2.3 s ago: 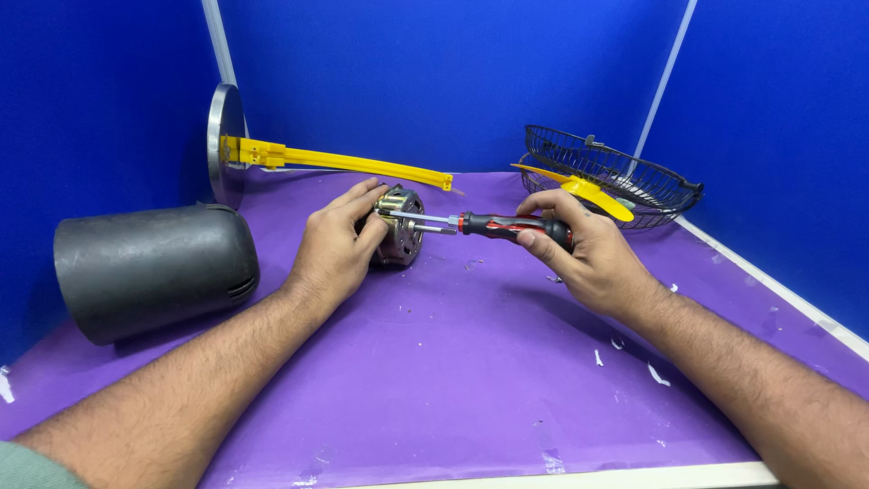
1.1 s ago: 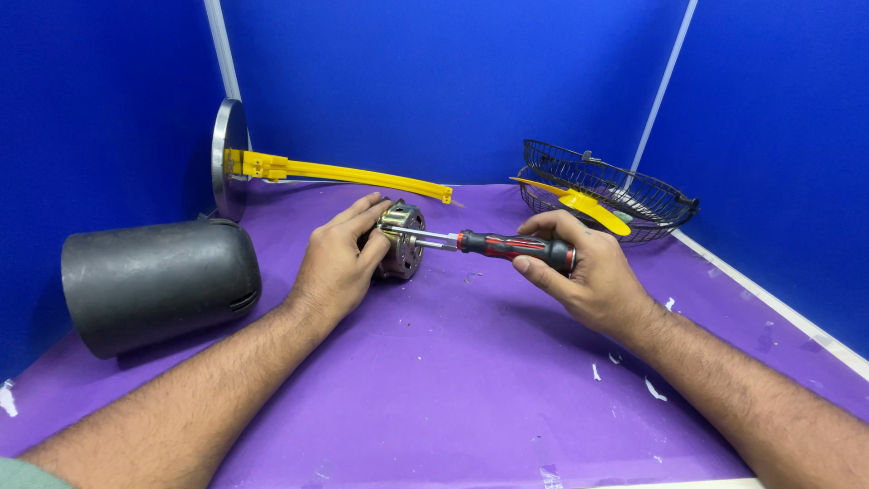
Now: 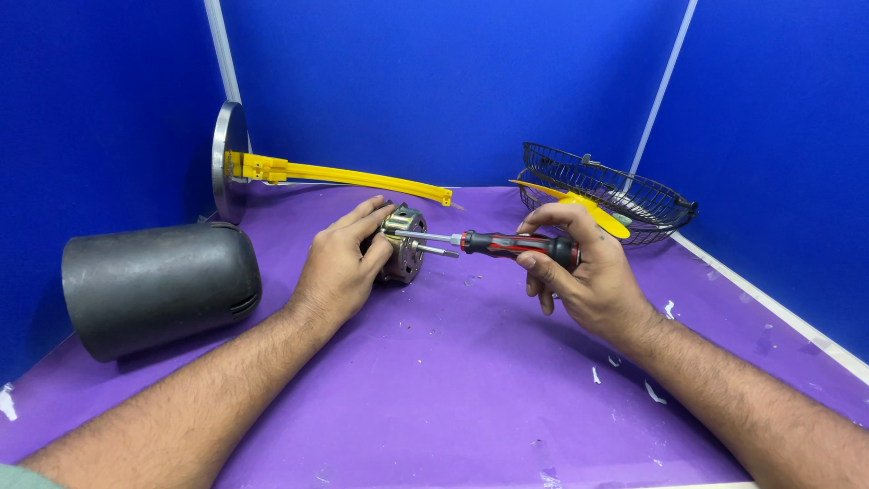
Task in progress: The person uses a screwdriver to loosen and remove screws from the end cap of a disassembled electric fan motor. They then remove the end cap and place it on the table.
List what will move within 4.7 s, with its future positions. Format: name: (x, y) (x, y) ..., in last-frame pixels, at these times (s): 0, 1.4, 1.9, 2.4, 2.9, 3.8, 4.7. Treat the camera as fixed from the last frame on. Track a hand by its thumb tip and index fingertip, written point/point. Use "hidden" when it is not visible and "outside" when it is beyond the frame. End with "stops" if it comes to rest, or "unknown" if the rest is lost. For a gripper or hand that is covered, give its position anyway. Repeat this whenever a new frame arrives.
left hand: (384, 236)/(391, 205) (380, 232)/(385, 202) (385, 234)/(390, 205) (385, 241)/(367, 215) (383, 240)/(363, 221) stops
right hand: (522, 256)/(529, 229) (514, 280)/(525, 245) (524, 257)/(522, 260) (531, 252)/(531, 249) (531, 252)/(531, 249) (517, 279)/(525, 246) (521, 272)/(522, 265)

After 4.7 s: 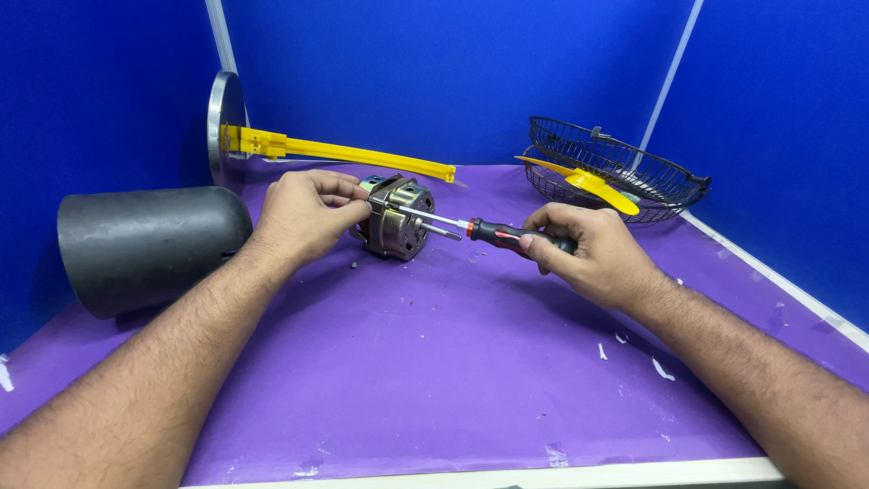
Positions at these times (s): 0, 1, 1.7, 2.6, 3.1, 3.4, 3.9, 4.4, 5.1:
red and black screwdriver: (494, 234) (493, 233) (496, 229) (512, 211) (505, 229) (502, 234) (505, 229) stops
left hand: (366, 209)/(362, 200) (377, 217)/(357, 202) (385, 211)/(357, 194) (385, 203)/(359, 196) stops
right hand: (523, 246)/(524, 239) (517, 248)/(522, 232) (522, 243)/(528, 230) (539, 222)/(545, 212) (536, 238)/(539, 225) (531, 246)/(536, 227) stops

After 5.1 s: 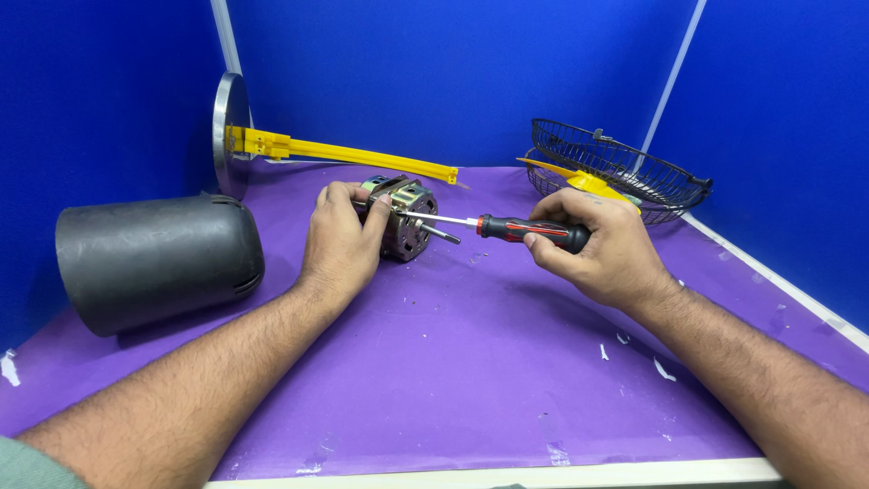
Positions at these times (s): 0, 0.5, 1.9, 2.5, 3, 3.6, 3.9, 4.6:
red and black screwdriver: (504, 228) (506, 229) (493, 237) (488, 238) (481, 230) (476, 226) stops
left hand: (383, 200)/(360, 200) (385, 200)/(360, 201) (381, 203)/(360, 202) (378, 200)/(359, 201) (372, 197)/(354, 194) (368, 197)/(353, 194) (367, 197)/(359, 187) (369, 195)/(365, 181)
right hand: (531, 242)/(539, 223) (533, 240)/(540, 224) (504, 263)/(509, 227) (506, 257)/(511, 218) (508, 243)/(509, 221) (501, 243)/(492, 228) (504, 252)/(505, 215) (505, 257)/(498, 219)

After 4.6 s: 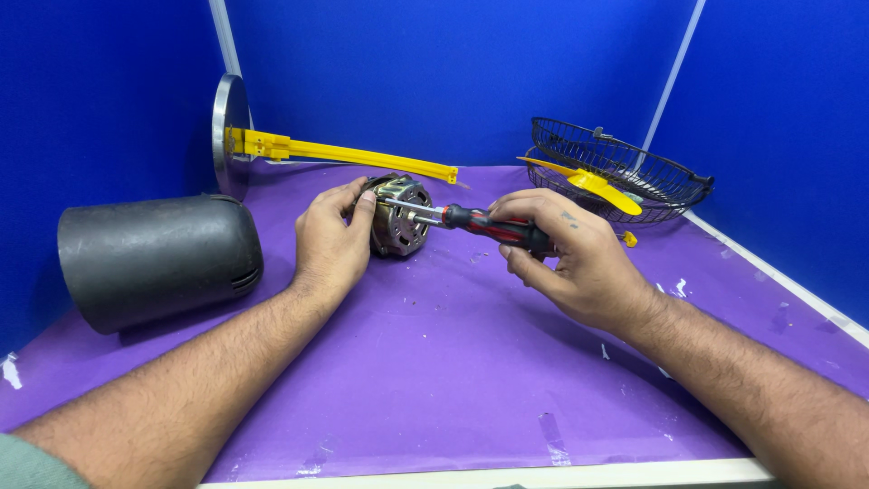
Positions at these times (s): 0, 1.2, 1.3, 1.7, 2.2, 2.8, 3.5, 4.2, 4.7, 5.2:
red and black screwdriver: (475, 221) (484, 215) (485, 215) (486, 216) (487, 215) (488, 211) (491, 209) (488, 212) (491, 210) (495, 214)
left hand: (368, 194)/(364, 180) (374, 197)/(359, 183) (384, 207)/(358, 182) (377, 258)/(359, 176) (355, 266)/(360, 177) (348, 254)/(360, 177) (347, 254)/(363, 173) (348, 256)/(362, 172) (349, 240)/(366, 171) (350, 232)/(375, 172)
right hand: (503, 255)/(496, 216) (514, 239)/(531, 204) (514, 239)/(530, 204) (513, 239)/(529, 205) (516, 240)/(532, 206) (519, 228)/(528, 199) (524, 219)/(540, 185) (520, 236)/(535, 190) (524, 229)/(539, 199) (525, 220)/(535, 204)

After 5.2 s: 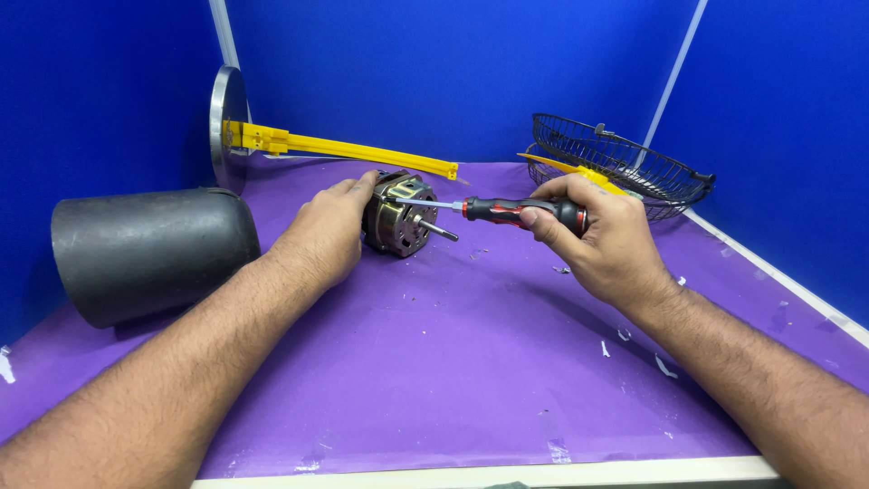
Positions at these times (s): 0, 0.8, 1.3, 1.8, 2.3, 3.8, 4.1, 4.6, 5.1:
left hand: (346, 228)/(372, 167) (332, 212)/(377, 172) (331, 208)/(376, 171) (337, 203)/(375, 170) (346, 199)/(376, 167) (355, 206)/(368, 168) (353, 209)/(366, 171) (354, 208)/(368, 169) (340, 185)/(360, 165)
right hand: (525, 216)/(535, 200) (522, 219)/(533, 197) (522, 231)/(535, 197) (520, 224)/(535, 183) (518, 226)/(532, 194) (516, 233)/(533, 186) (522, 236)/(536, 193) (520, 232)/(536, 197) (523, 222)/(538, 193)

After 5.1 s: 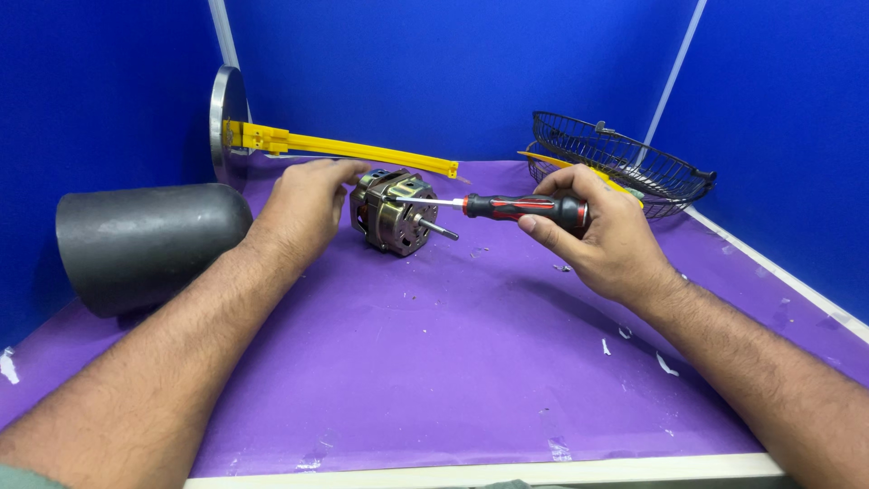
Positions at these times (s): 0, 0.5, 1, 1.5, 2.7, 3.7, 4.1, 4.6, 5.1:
left hand: (344, 188)/(363, 169) (366, 199)/(408, 173) (368, 180)/(377, 169) (372, 190)/(383, 172) (381, 197)/(384, 183) (389, 203)/(383, 170) (389, 203)/(383, 171) (390, 206)/(382, 167) (391, 204)/(377, 160)
right hand: (525, 225)/(540, 196) (528, 224)/(544, 195) (528, 223)/(544, 196) (526, 223)/(543, 182) (520, 245)/(527, 205) (522, 236)/(537, 212) stops

